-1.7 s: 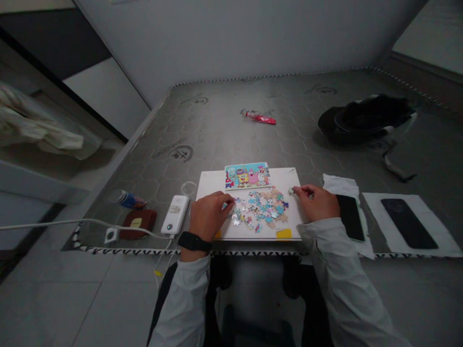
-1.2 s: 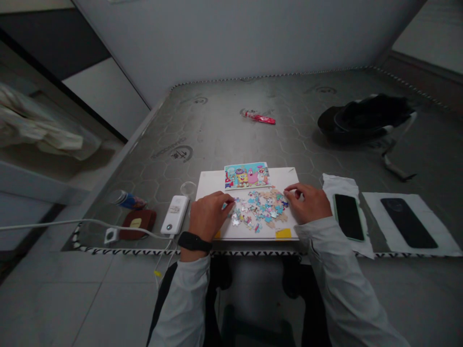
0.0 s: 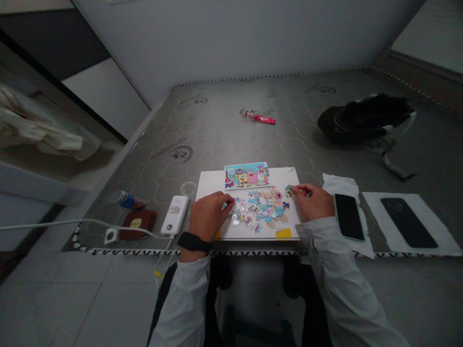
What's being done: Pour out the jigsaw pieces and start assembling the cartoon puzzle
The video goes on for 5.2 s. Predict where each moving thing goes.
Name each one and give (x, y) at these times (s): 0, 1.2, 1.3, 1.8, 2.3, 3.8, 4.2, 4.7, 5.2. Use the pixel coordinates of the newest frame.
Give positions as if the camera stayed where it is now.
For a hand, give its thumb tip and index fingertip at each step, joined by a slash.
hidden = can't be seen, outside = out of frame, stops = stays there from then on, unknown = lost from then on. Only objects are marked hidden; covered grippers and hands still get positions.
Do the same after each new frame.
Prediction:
right hand: (291, 187)/(294, 191) (278, 196)/(280, 194) (278, 197)/(279, 194) (278, 197)/(279, 195) (277, 199)/(281, 196) (284, 203)/(285, 203) (283, 204)/(284, 203) stops

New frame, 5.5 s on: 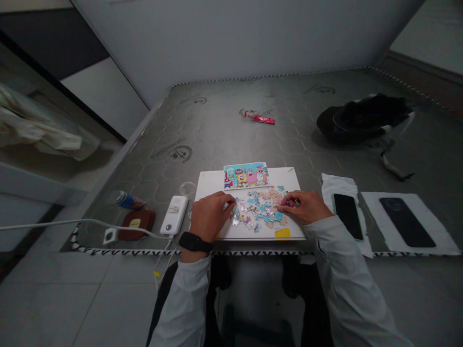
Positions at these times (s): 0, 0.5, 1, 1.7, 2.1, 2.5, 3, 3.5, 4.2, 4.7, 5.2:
pale multicolored jigsaw piece: (279, 207) (288, 204) (294, 214) hidden hidden hidden hidden hidden hidden hidden hidden
right hand: (276, 207)/(282, 206) (291, 202)/(291, 201) (292, 212)/(294, 210) (281, 223)/(283, 215) (280, 220)/(286, 218) (284, 222)/(287, 220) (283, 220)/(284, 220) (282, 221)/(281, 219) (272, 228)/(266, 222) (271, 229)/(266, 224) (270, 231)/(270, 224)

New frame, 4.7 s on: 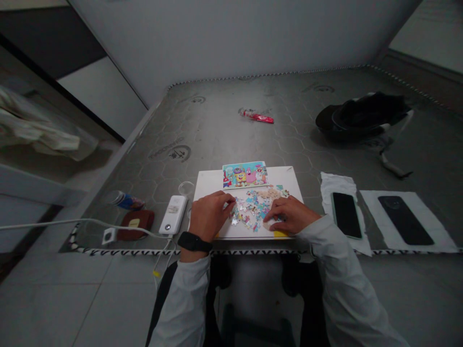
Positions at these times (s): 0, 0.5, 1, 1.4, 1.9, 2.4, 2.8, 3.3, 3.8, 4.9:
pink and white jigsaw piece: hidden hidden hidden hidden hidden hidden (274, 215) (281, 214) (297, 220) (280, 213)
left hand: (233, 203)/(233, 203) (233, 203)/(233, 203) (233, 204)/(233, 204) (233, 204)/(233, 203) (233, 204)/(232, 204) (233, 204)/(233, 203) (233, 204)/(233, 204) (234, 204)/(233, 204) (263, 216)/(261, 218) (274, 219)/(269, 215)
right hand: (271, 228)/(265, 223) (269, 230)/(269, 224) (269, 226)/(268, 224) (269, 230)/(265, 223) (275, 221)/(272, 211) (278, 218)/(277, 210) (275, 218)/(273, 214) (281, 214)/(282, 212) (300, 218)/(300, 217) (283, 216)/(280, 209)

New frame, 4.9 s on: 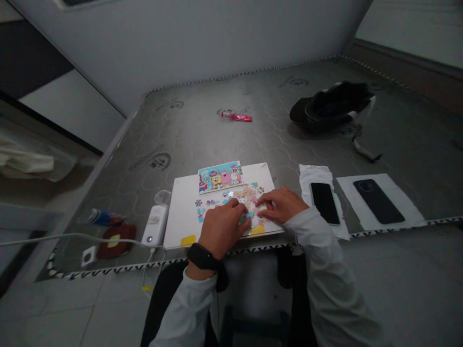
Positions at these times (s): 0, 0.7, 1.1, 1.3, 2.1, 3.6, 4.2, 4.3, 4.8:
left hand: (249, 218)/(245, 215) (243, 223)/(239, 222) (242, 218)/(237, 218) (242, 215)/(239, 214) (243, 215)/(240, 213) (245, 223)/(239, 216) (246, 216)/(242, 212) (246, 215)/(242, 212) (243, 207)/(241, 211)
right hand: (260, 214)/(257, 207) (259, 214)/(256, 210) (259, 213)/(257, 208) (259, 212)/(258, 208) (267, 205)/(262, 208) (261, 216)/(261, 210) (255, 210)/(257, 209) stops

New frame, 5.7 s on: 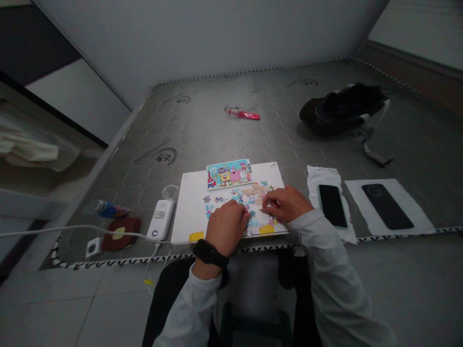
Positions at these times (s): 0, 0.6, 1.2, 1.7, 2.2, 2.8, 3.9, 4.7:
left hand: (248, 214)/(244, 217) (257, 207)/(258, 201) (255, 208)/(254, 205) (256, 203)/(253, 204) (253, 205)/(258, 198) (254, 204)/(256, 196) (254, 195)/(252, 195) (251, 196)/(247, 194)
right hand: (263, 211)/(265, 209) (264, 199)/(264, 199) (267, 204)/(267, 203) (270, 199)/(268, 198) (268, 204)/(265, 201) (270, 198)/(266, 194) stops

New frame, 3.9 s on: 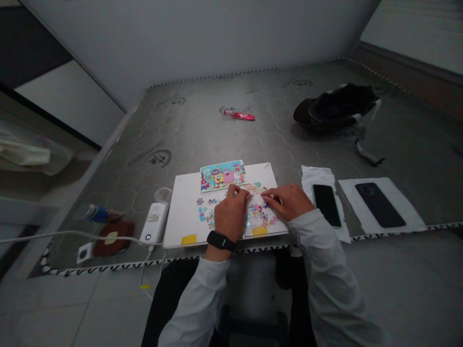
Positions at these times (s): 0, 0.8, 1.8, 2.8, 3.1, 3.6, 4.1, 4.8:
cartoon puzzle picture card: (222, 176) (222, 176) (222, 176) (222, 176) (222, 176) (222, 176) (217, 175) (211, 176)
left hand: (248, 196)/(246, 196) (245, 197)/(242, 195) (187, 207)/(186, 209) (193, 202)/(190, 206) (196, 200)/(193, 205) (219, 200)/(222, 190) (218, 199)/(220, 191) (217, 197)/(218, 189)
right hand: (265, 198)/(262, 196) (263, 198)/(260, 196) (249, 197)/(248, 195) (268, 182)/(268, 184) (273, 182)/(270, 182) (273, 183)/(266, 182) (255, 190)/(252, 182) (252, 189)/(253, 189)

